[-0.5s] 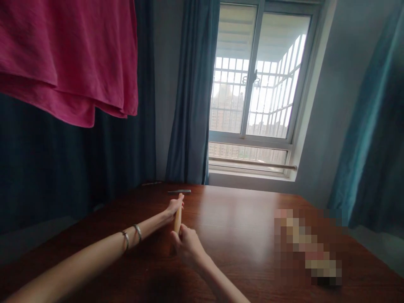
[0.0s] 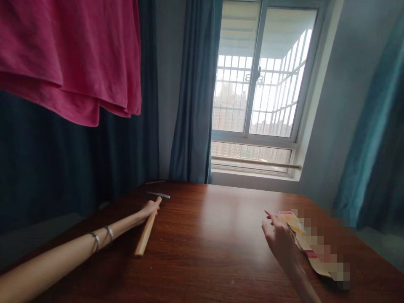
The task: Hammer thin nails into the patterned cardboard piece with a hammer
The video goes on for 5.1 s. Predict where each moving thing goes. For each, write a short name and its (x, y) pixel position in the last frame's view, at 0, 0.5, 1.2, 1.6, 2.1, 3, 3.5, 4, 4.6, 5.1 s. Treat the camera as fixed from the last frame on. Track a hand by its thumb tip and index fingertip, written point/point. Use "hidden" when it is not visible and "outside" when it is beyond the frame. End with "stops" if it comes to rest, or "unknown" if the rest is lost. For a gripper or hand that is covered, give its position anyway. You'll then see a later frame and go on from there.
wooden-handled hammer: (164, 220) (149, 223) (148, 229) stops
patterned cardboard piece: (311, 247) (307, 242) (297, 238) (245, 224) (189, 211) (178, 211) stops
bunch of thin metal nails: hidden hidden hidden hidden (191, 209) (191, 209) (191, 213) (190, 215) (191, 219) (193, 223)
right hand: (265, 223)/(265, 212) (314, 252)/(333, 241) (303, 256)/(317, 243) (264, 242)/(268, 221) (215, 221)/(218, 209) (209, 209)/(207, 206) (201, 213)/(198, 212) (197, 216)/(197, 216) (198, 216)/(196, 217) (201, 210)/(199, 211)

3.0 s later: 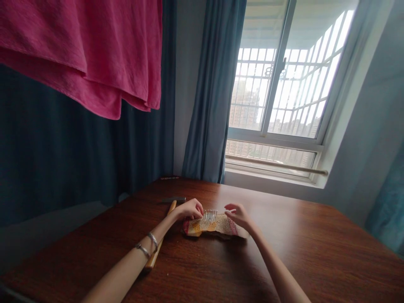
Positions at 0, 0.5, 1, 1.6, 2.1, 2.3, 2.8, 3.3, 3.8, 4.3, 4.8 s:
bunch of thin metal nails: (210, 215) (210, 216) (208, 218) (208, 222) (209, 225) (209, 225) (210, 226) (210, 223) (207, 223) (208, 219) (208, 217)
left hand: (202, 217)/(203, 216) (202, 215)/(203, 216) (201, 217)/(203, 218) (196, 211)/(196, 211) (194, 211)/(194, 211) (195, 211)/(195, 211) (202, 229)/(202, 227) (202, 223)/(204, 226) (202, 221)/(204, 223) (197, 212)/(198, 213) (196, 217)/(196, 217)
right hand: (227, 213)/(225, 209) (218, 216)/(215, 214) (215, 219)/(214, 218) (216, 219)/(214, 221) (218, 212)/(216, 213) (217, 214)/(215, 215) (218, 212)/(217, 213) (219, 217)/(216, 217) (214, 225)/(213, 225) (214, 221)/(214, 225) (215, 217)/(214, 221)

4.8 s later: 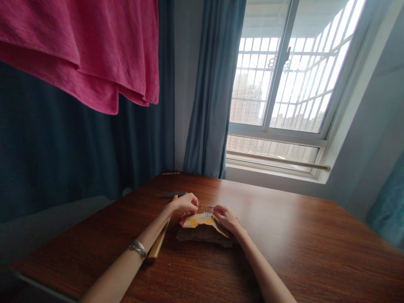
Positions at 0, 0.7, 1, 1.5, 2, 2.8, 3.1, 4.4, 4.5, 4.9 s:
left hand: (196, 211)/(197, 211) (196, 206)/(197, 207) (193, 208)/(194, 208) (200, 214)/(202, 213) (201, 215)/(203, 217) (195, 210)/(196, 210) (205, 218)/(207, 217) (194, 209)/(194, 210) (197, 209)/(197, 209) (200, 240)/(215, 212)
right hand: (214, 212)/(214, 215) (213, 213)/(212, 216) (216, 207)/(215, 209) (216, 208)/(213, 208) (212, 214)/(210, 217) (218, 210)/(215, 213) (214, 213)/(211, 213) (220, 209)/(218, 209) (217, 211)/(216, 208) (213, 237)/(211, 212)

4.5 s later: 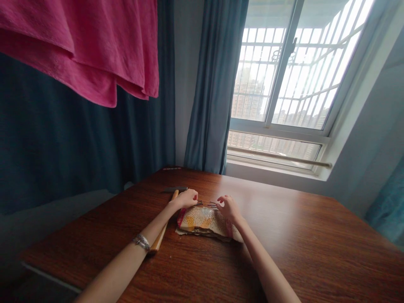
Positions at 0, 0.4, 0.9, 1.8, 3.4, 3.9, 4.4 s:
patterned cardboard piece: (208, 223) (211, 223) (213, 226) (212, 233) (252, 229) (251, 229) (247, 225)
bunch of thin metal nails: (206, 204) (206, 204) (206, 204) (206, 204) (224, 214) (220, 210) (212, 205)
left hand: (198, 204)/(197, 204) (201, 234)/(215, 207) (198, 236)/(217, 209) (209, 222)/(208, 219) (222, 209)/(224, 207) (214, 211)/(213, 212) (228, 214)/(229, 212)
right hand: (217, 205)/(217, 203) (213, 231)/(211, 207) (216, 237)/(214, 210) (213, 231)/(218, 216) (257, 221)/(255, 219) (257, 220)/(255, 218) (250, 216)/(249, 214)

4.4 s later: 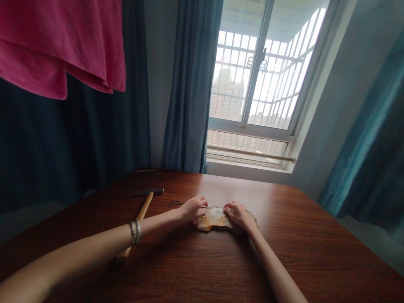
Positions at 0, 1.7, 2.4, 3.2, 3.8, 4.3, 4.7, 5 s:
wooden-handled hammer: (140, 219) (139, 222) (165, 186) (173, 185) stops
left hand: (205, 211)/(206, 209) (153, 205)/(149, 203) (172, 186)/(172, 185) (180, 184)/(180, 184) (179, 201)/(178, 201) (183, 197)/(182, 198) (195, 196)/(194, 197) (189, 198)/(188, 199)
right hand: (226, 210)/(225, 209) (234, 206)/(232, 206) (236, 205)/(234, 205) (236, 205)/(234, 205) (237, 208)/(234, 207) (235, 209)/(233, 210) stops

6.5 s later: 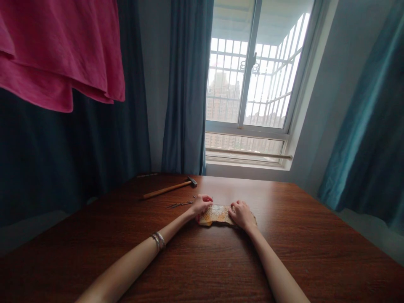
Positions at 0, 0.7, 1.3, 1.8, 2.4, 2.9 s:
wooden-handled hammer: (171, 189) (171, 189) (171, 189) (174, 190) (179, 186) (204, 175)
right hand: (231, 208)/(232, 207) (231, 203)/(230, 200) (160, 197)/(157, 191) (157, 193)/(162, 193) (164, 187)/(169, 184) (204, 177)/(200, 173)

